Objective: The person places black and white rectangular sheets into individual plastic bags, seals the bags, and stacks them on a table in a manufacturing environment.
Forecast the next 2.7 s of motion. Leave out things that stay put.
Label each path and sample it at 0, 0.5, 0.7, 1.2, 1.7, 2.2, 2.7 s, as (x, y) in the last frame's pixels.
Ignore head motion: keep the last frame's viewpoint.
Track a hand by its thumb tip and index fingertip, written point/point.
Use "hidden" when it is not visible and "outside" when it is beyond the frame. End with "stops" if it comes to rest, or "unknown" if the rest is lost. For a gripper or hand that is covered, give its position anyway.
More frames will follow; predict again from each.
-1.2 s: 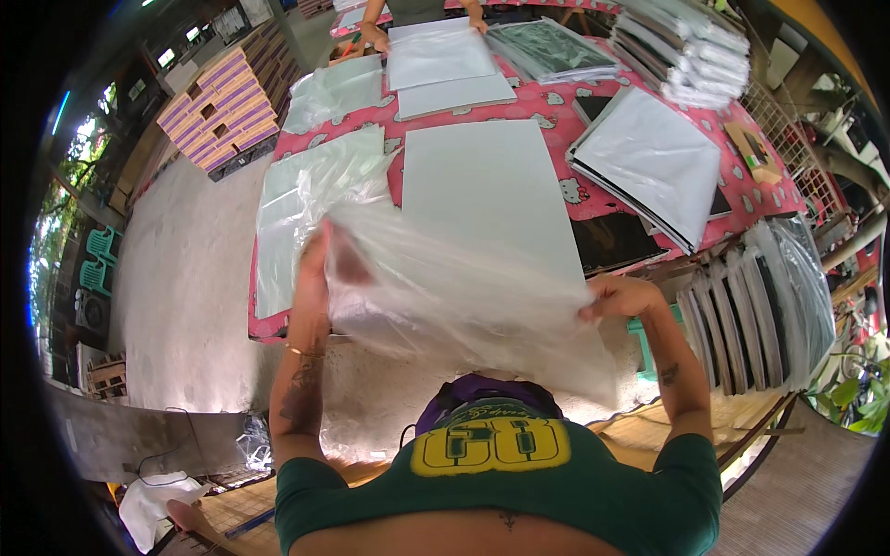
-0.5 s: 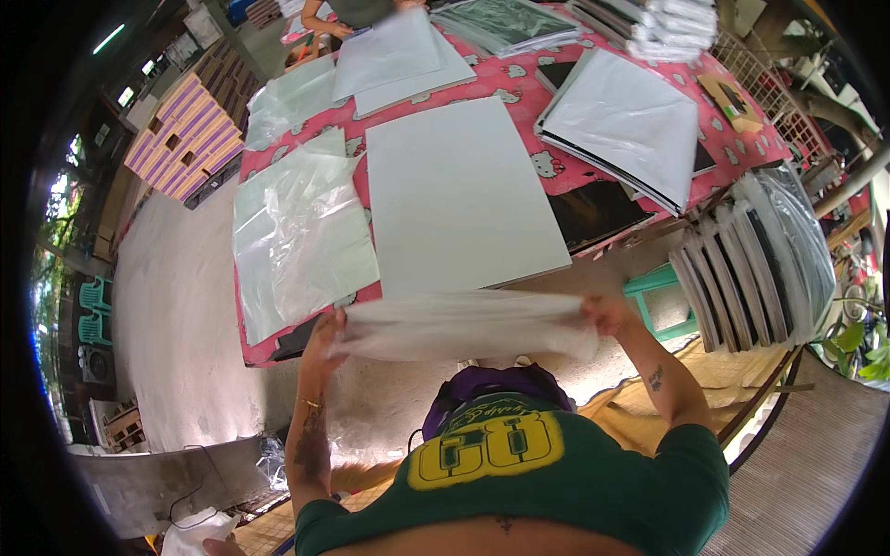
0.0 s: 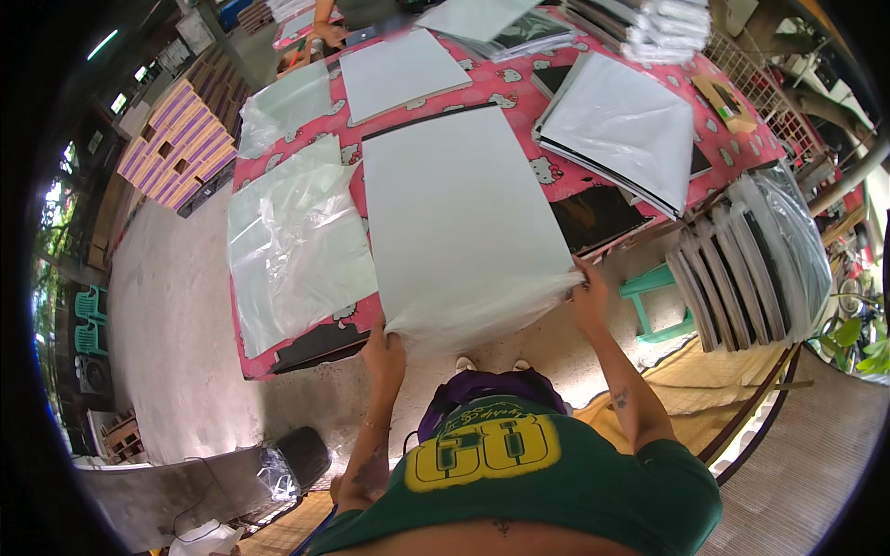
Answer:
clear plastic bag: (480, 317) (396, 20) (415, 48) (438, 43) (431, 62) (525, 75) (628, 122)
black and white rectangular sheet: (462, 215) (413, 87) (424, 88) (448, 74) (436, 100) (525, 101) (629, 121)
left hand: (389, 334)/(382, 315) (233, 130)/(238, 110) (305, 148)/(309, 142) (367, 115)/(367, 109) (358, 189)/(366, 182) (441, 152)/(444, 156) (515, 148)/(517, 147)
right hand: (577, 283)/(575, 261) (617, 64)/(609, 49) (563, 96)/(553, 90) (539, 60)/(545, 49) (551, 172)/(556, 158) (616, 183)/(609, 178) (675, 198)/(675, 197)

